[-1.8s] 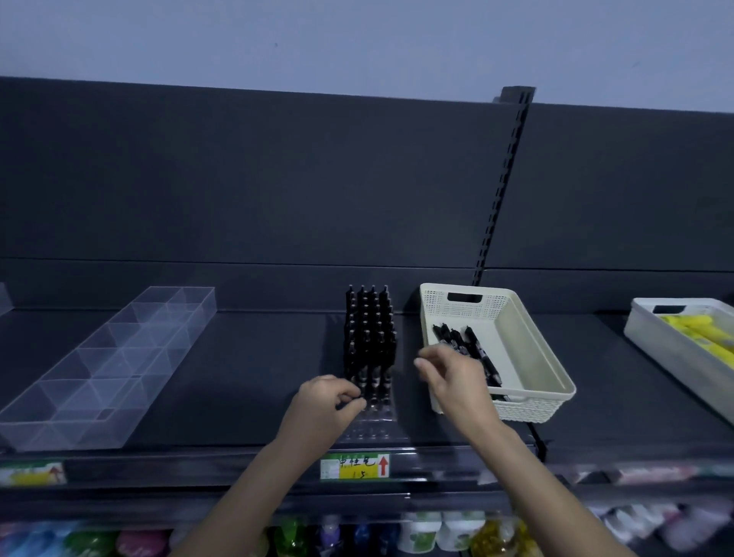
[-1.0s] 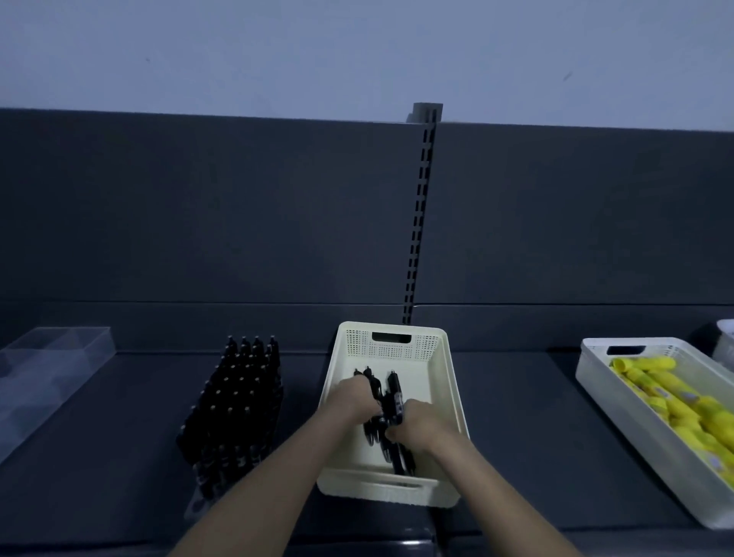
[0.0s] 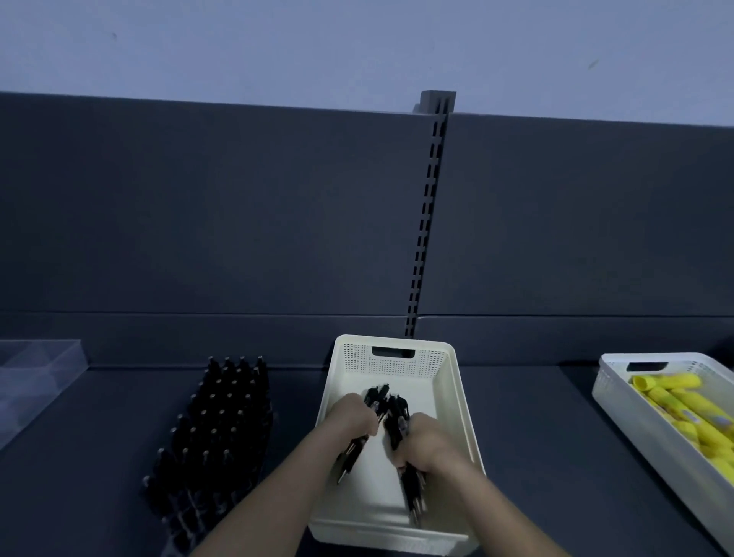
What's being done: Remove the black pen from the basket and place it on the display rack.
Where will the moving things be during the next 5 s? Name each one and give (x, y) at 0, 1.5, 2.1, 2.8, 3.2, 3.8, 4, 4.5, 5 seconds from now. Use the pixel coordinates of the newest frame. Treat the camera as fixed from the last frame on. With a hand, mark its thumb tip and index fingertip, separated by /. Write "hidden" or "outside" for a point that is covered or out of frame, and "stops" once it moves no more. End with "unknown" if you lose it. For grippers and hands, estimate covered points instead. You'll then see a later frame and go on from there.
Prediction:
bunch of black pens: (388, 436) (73, 535) (69, 534) outside outside (65, 548) outside outside outside
black pen: hidden hidden (188, 556) (211, 493) (216, 488) hidden hidden hidden hidden
black pen: hidden hidden hidden hidden hidden outside (231, 496) (223, 494) hidden
left hand: (369, 426)/(366, 424) (96, 521)/(87, 532) (78, 530)/(108, 502) outside/(86, 548) outside/(79, 550) (94, 550)/(92, 544) outside outside outside
right hand: (395, 448)/(404, 450) (40, 545)/outside (179, 529)/outside (195, 519)/(210, 513) (202, 517)/(209, 498) outside (225, 508)/(214, 524) (210, 513)/(225, 497) (103, 546)/outside

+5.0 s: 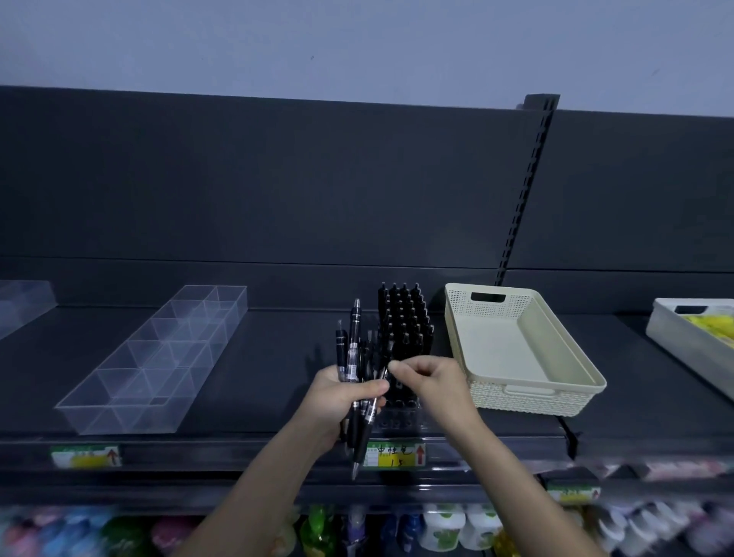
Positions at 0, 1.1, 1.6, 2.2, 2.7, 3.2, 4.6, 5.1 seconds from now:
bunch of black pens: (356, 379) (346, 389) (341, 390) (324, 393) (319, 395) (330, 391) (344, 384) (367, 385)
black pen: (373, 408) (430, 366) hidden hidden hidden hidden hidden hidden
black pen: hidden hidden hidden (406, 362) (397, 355) (392, 378) hidden hidden
left hand: (390, 386)/(383, 379) (366, 392)/(372, 386) (370, 394)/(368, 391) (349, 384)/(349, 393) (334, 391)/(343, 391) (343, 384)/(345, 388) (348, 388)/(355, 396) (371, 392)/(378, 392)
right hand: (387, 363)/(388, 376) (423, 370)/(434, 366) (421, 365)/(428, 370) (405, 347)/(415, 356) (391, 340)/(404, 341) (385, 364)/(398, 364) (402, 374)/(406, 372) (401, 371)/(402, 376)

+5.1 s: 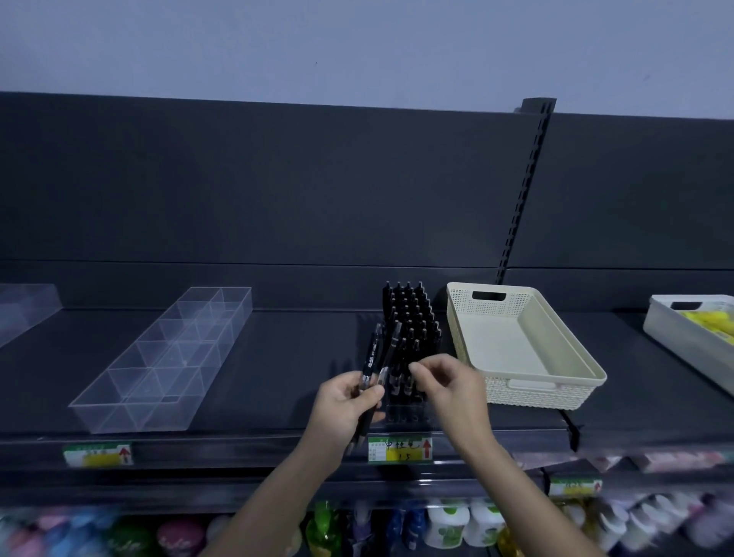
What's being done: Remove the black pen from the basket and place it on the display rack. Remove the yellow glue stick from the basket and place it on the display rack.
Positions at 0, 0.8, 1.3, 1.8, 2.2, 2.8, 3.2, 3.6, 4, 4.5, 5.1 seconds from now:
black pen: (389, 358) (427, 368) hidden hidden hidden hidden hidden hidden hidden hidden hidden
black pen: (368, 370) (362, 368) (383, 391) (468, 360) (441, 370) (438, 372) hidden hidden hidden hidden hidden
cream plastic basket: (520, 345) (520, 345) (520, 345) (520, 345) (520, 345) (520, 345) (520, 345) (511, 344) (587, 355) (567, 352) (567, 352)
white basket of glue sticks: (696, 336) (696, 336) (696, 336) (696, 336) (696, 336) (696, 336) (696, 336) (696, 336) (696, 336) (696, 336) outside
left hand: (380, 386)/(387, 385) (360, 385)/(367, 379) (388, 397)/(388, 386) (389, 392)/(401, 375) (373, 403)/(393, 393) (381, 396)/(392, 396) (470, 408)/(477, 433) (476, 350)/(464, 343) (564, 371)/(581, 363) (714, 368)/(694, 340) outside
right hand: (408, 365)/(410, 370) (423, 369)/(429, 380) (422, 378)/(423, 373) (465, 352)/(466, 363) (438, 367)/(439, 376) (434, 369)/(436, 371) (545, 367)/(535, 364) (585, 361)/(578, 359) (695, 382)/(664, 366) outside outside

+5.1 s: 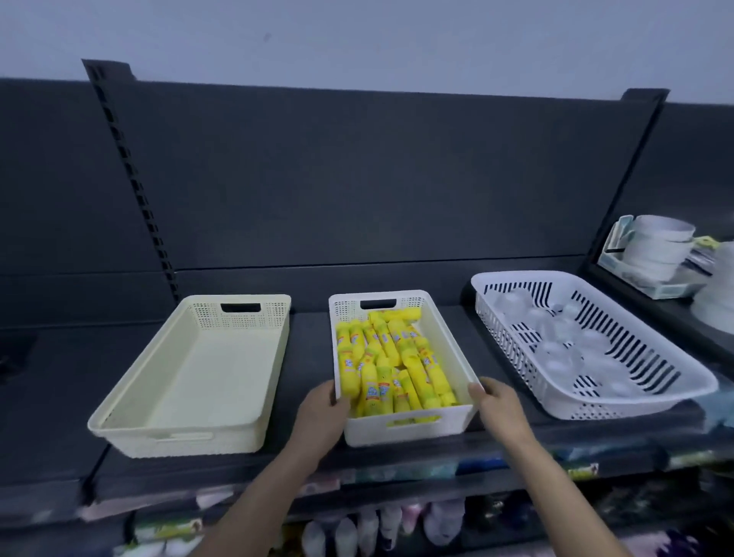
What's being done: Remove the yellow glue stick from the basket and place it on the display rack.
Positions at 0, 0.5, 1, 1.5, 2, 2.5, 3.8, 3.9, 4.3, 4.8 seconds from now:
white basket of glue sticks: (397, 366) (375, 358) outside hidden hidden outside outside outside outside outside
left hand: (346, 398)/(355, 402) (338, 469)/(353, 413) unknown
right hand: (471, 390)/(462, 396) (489, 386)/(475, 396) outside unknown

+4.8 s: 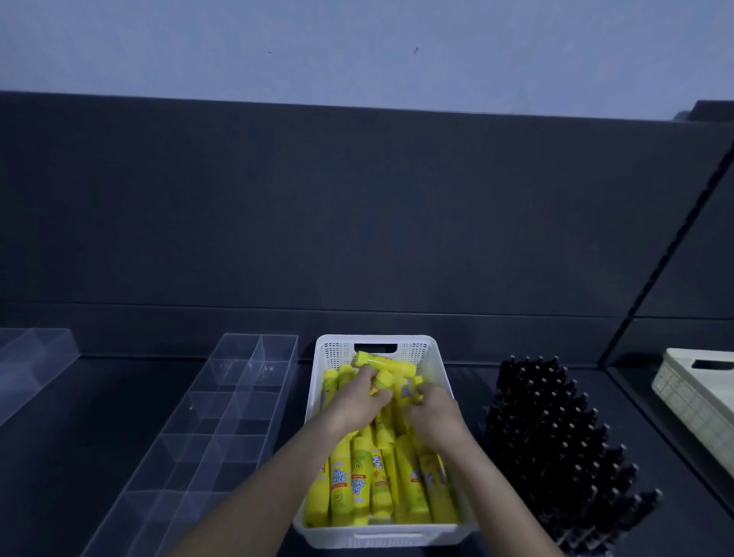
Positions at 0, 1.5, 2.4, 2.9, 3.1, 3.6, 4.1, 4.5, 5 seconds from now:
yellow glue stick: hidden (158, 347) (220, 314) (245, 346) stops
yellow glue stick: hidden (138, 352) (166, 338) (164, 355) (173, 349) (222, 340) (265, 339) (263, 348) (262, 345)
left hand: (392, 388)/(382, 378) (156, 357)/(153, 346) (185, 330)/(176, 334) (173, 342)/(166, 348) (176, 343)/(168, 342) (211, 356)/(201, 339) (220, 370)/(226, 344) (220, 369)/(224, 353) (292, 355)/(300, 352)
right hand: (408, 403)/(407, 401) (225, 339)/(236, 334) (222, 300)/(220, 301) (242, 335)/(250, 325) (242, 336)/(251, 326) (235, 337)/(233, 342) (265, 326)/(274, 323) (258, 338)/(271, 328) (380, 357)/(380, 357)

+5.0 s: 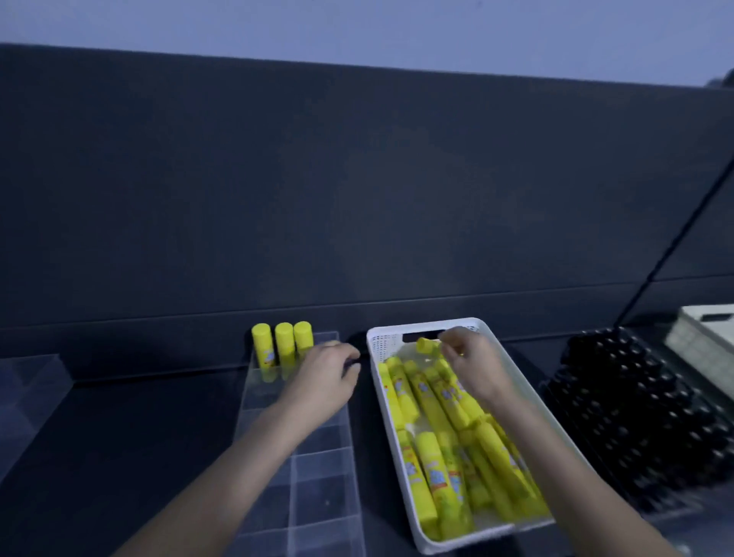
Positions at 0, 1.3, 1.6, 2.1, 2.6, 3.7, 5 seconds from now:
yellow glue stick: (442, 347) (481, 345) (393, 332) (328, 346) (323, 350) stops
yellow glue stick: hidden (426, 341) (339, 312) (234, 357) (229, 360) (261, 390) (252, 392)
yellow glue stick: hidden (406, 362) (319, 345) (206, 385) (200, 389) (151, 431) (282, 385)
left hand: (355, 356)/(358, 351) (434, 353)/(430, 345) (347, 322)/(343, 308) (243, 362)/(237, 352) (238, 367)/(232, 356) (161, 405)/(156, 406) (254, 432)/(257, 394)
right hand: (443, 346)/(440, 346) (483, 343)/(475, 352) (399, 339)/(402, 337) (339, 338)/(332, 317) (328, 336)/(328, 315) (265, 388)/(262, 367) (279, 379)/(289, 360)

